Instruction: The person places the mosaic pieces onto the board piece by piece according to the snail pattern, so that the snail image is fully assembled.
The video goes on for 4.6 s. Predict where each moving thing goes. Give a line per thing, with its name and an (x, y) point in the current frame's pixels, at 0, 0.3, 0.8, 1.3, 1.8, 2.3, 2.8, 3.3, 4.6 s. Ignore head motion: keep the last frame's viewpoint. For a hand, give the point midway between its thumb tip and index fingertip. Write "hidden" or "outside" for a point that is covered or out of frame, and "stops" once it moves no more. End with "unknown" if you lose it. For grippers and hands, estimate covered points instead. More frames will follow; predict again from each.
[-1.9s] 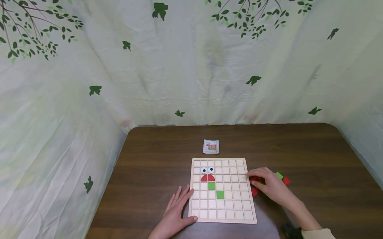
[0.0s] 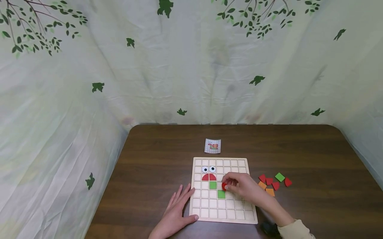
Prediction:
red quarter-circle tile: (224, 187) (214, 189) (212, 193) stops
red quarter-circle tile: (262, 179) (262, 179) (262, 179) (262, 179) (262, 179) (262, 179) (262, 179) (262, 179) (270, 188)
right hand: (218, 186) (208, 189) (204, 193) (205, 193) (211, 190) (233, 184) (248, 181) (252, 180) (261, 190)

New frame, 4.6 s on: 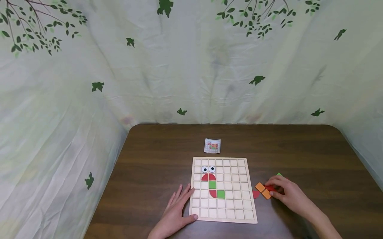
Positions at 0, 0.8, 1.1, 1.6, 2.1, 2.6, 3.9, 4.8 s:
red quarter-circle tile: (269, 189) (269, 193) (267, 188) (248, 190) (238, 194) (237, 190) (239, 194) (238, 195)
right hand: (261, 190) (261, 195) (259, 189) (241, 192) (233, 193) (232, 192) (235, 193) (242, 188)

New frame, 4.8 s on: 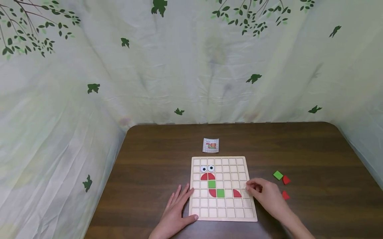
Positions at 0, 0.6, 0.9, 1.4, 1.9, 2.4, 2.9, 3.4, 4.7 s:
green square tile: (278, 175) (277, 175) (278, 174) (271, 176) (261, 178) (243, 184) (230, 190) stops
right hand: (241, 187) (271, 173) (271, 173) (262, 175) (253, 176) (237, 184) (224, 190) (222, 193) (247, 182)

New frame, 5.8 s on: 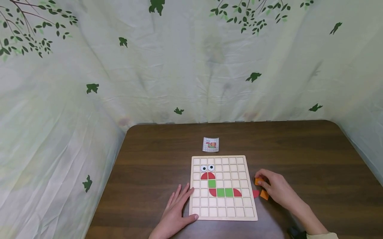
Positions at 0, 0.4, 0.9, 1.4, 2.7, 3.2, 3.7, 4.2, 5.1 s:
red quarter-circle tile: (256, 194) (256, 194) hidden hidden (256, 192) (256, 190) (249, 182) (238, 182) (236, 184)
orange square tile: (259, 181) (244, 174) (228, 174) stops
right hand: (250, 181) (237, 174) (222, 174) (220, 176) (248, 192) (248, 191) (242, 183) (231, 183) (228, 183)

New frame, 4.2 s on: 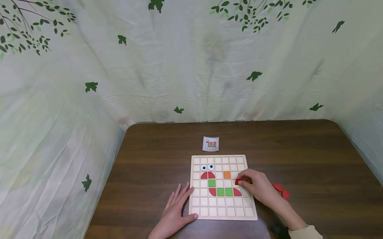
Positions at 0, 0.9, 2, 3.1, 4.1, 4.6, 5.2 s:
orange square tile: hidden hidden (265, 194) (249, 182) (228, 182) stops
right hand: (231, 183) (228, 183) (257, 192) (244, 183) (221, 181) (221, 182) (224, 182)

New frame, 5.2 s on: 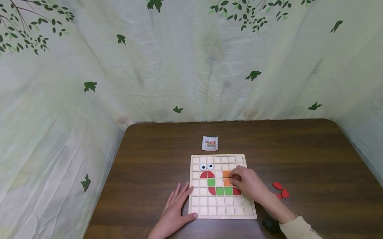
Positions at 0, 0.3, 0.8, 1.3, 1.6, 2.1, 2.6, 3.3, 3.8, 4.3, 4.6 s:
red quarter-circle tile: (277, 186) (277, 186) (277, 186) (277, 184) (275, 182) (265, 175) (250, 171) (235, 171) (234, 174) stops
right hand: (224, 181) (237, 183) (260, 184) (268, 185) (266, 184) (257, 177) (243, 173) (228, 172) (226, 174) (237, 178) (249, 181)

